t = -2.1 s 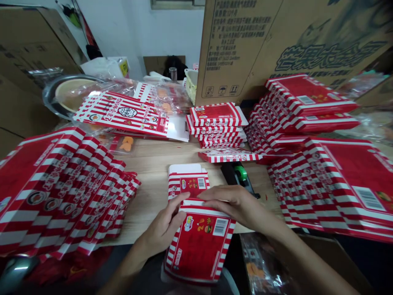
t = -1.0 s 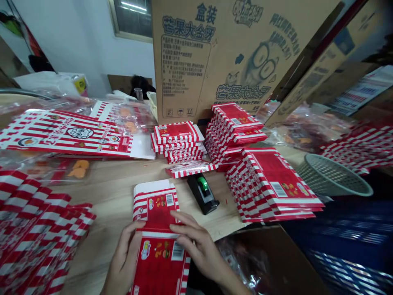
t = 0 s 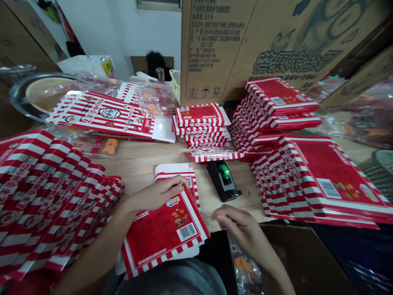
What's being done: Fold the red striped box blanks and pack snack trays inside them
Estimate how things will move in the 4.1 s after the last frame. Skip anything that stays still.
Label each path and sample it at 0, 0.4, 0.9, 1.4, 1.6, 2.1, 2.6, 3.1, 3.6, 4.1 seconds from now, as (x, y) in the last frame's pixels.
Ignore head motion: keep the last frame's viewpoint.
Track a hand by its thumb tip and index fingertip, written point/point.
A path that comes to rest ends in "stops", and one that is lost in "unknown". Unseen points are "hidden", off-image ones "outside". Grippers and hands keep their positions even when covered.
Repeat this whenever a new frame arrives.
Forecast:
red striped box: (163, 229) (167, 233) (193, 137) (220, 113) (213, 103) (204, 101) (203, 113) (203, 105) stops
red striped box: (178, 176) (178, 176) (178, 176) (178, 176) (178, 176) (178, 176) (178, 176) (163, 211) (167, 215) (171, 225)
left hand: (182, 188)/(190, 192) (192, 195)/(200, 201) (160, 120)/(158, 124) (175, 119)/(177, 119) (169, 144)/(173, 143) (174, 175)/(175, 175) (179, 176)/(173, 183) (170, 177)/(158, 191) (173, 178)/(170, 168) (164, 198)/(164, 184)
right hand: (218, 213)/(216, 217) (196, 224)/(202, 222) (212, 163)/(211, 156) (238, 131)/(230, 119) (208, 115)/(204, 110) (197, 82)/(190, 82) (189, 122)/(184, 112) (177, 208)/(179, 183) (180, 216)/(178, 203) (201, 193)/(198, 186)

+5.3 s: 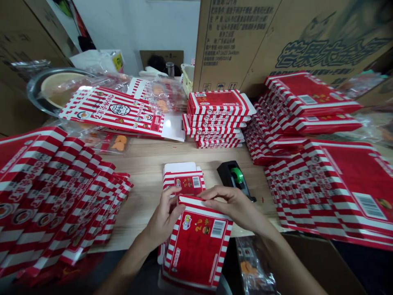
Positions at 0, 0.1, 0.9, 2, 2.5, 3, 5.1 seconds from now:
red striped box: (198, 244) (197, 245) (199, 247) (172, 219) (170, 236) (176, 247) (194, 245)
left hand: (181, 205)/(180, 194) (179, 206)/(184, 201) (180, 207)/(187, 205) (169, 171)/(173, 176) (192, 190)/(195, 197) (201, 200)/(204, 206) (233, 202)/(233, 193)
right hand: (205, 202)/(202, 202) (210, 205)/(204, 205) (225, 211)/(216, 208) (255, 204)/(249, 204) (251, 205)/(249, 208) (240, 239)/(248, 251) (229, 240)/(246, 248)

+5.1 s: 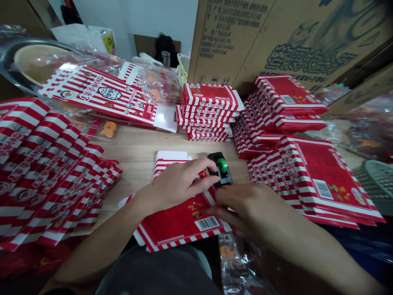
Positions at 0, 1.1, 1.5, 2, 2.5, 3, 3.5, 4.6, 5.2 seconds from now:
red striped box: (178, 217) (197, 160) (215, 112) (208, 87) stops
red striped box: (172, 162) (172, 162) (172, 162) (172, 162) (172, 162) (174, 200) (171, 195) (169, 220) (174, 216)
left hand: (215, 179)/(216, 173) (177, 112)/(181, 117) (178, 99)/(176, 90) unknown
right hand: (210, 213)/(223, 219) (219, 176)/(221, 155) (255, 97)/(260, 92) (204, 172)/(202, 169) (195, 185)/(193, 181) (187, 201)/(201, 182) (185, 210)/(179, 196) (197, 188)/(207, 193) (190, 185)/(193, 187)

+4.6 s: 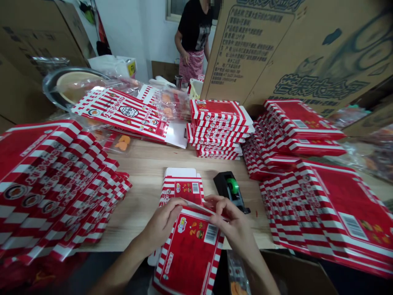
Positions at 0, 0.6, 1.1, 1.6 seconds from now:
red striped box: (189, 252) (194, 249) (198, 254) (189, 240)
left hand: (178, 205)/(184, 204) (182, 211)/(182, 198) (177, 209)/(183, 209) (162, 187)/(166, 189)
right hand: (209, 212)/(220, 218) (202, 208)/(205, 211) (220, 233)/(214, 223) (251, 205)/(244, 203)

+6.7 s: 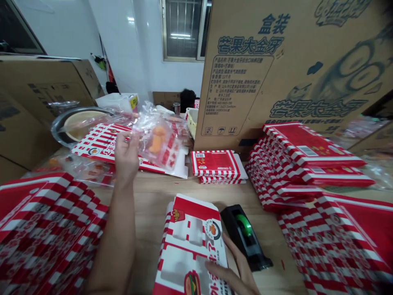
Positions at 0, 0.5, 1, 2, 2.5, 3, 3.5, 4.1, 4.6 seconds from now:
red striped windowed box: hidden (166, 280) (166, 280) outside outside outside outside outside outside
red striped windowed box: hidden hidden hidden hidden hidden outside outside (204, 285) (204, 288)
clear plastic snack tray: (157, 141) (228, 290) hidden (208, 201) outside outside outside outside outside
left hand: (138, 135)/(136, 136) (203, 181)/(200, 182) (185, 180)/(182, 186) (172, 200)/(169, 215) (162, 207)/(159, 217) (116, 206)/(106, 217) (109, 206)/(115, 199) (157, 270)/(157, 241) (150, 290)/(151, 253)

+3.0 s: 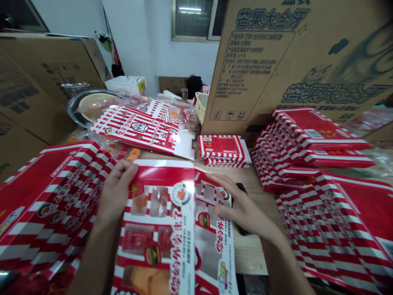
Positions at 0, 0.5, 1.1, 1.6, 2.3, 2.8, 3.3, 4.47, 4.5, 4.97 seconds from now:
red striped windowed box: (157, 234) (136, 241) (152, 238) (139, 244) (116, 221) stops
red striped windowed box: (213, 234) (219, 247) (209, 234) (209, 234) (206, 234) (207, 226) (205, 231) (218, 263) (218, 264) (220, 279)
clear plastic snack tray: (149, 234) (131, 241) (146, 249) (132, 253) (110, 227) (114, 224) stops
clear plastic snack tray: (123, 152) (123, 152) (123, 152) (123, 152) (123, 152) (123, 152) (119, 148) (250, 188) (249, 189) (241, 194)
left hand: (140, 167)/(133, 175) (131, 171)/(135, 168) (169, 226)/(169, 206) (164, 239)/(164, 214) (138, 217)/(140, 200) (136, 174)/(133, 169) (133, 146)/(126, 144) (197, 201)/(192, 210) (197, 203)/(192, 213) (196, 219)/(189, 228)
right hand: (212, 210)/(205, 179) (231, 209)/(234, 216) (202, 233)/(214, 230) (202, 233)/(213, 230) (200, 236)/(212, 235) (202, 234)/(209, 228) (201, 238)/(198, 229) (261, 202)/(252, 191) (263, 205)/(253, 193) (266, 179)/(265, 162)

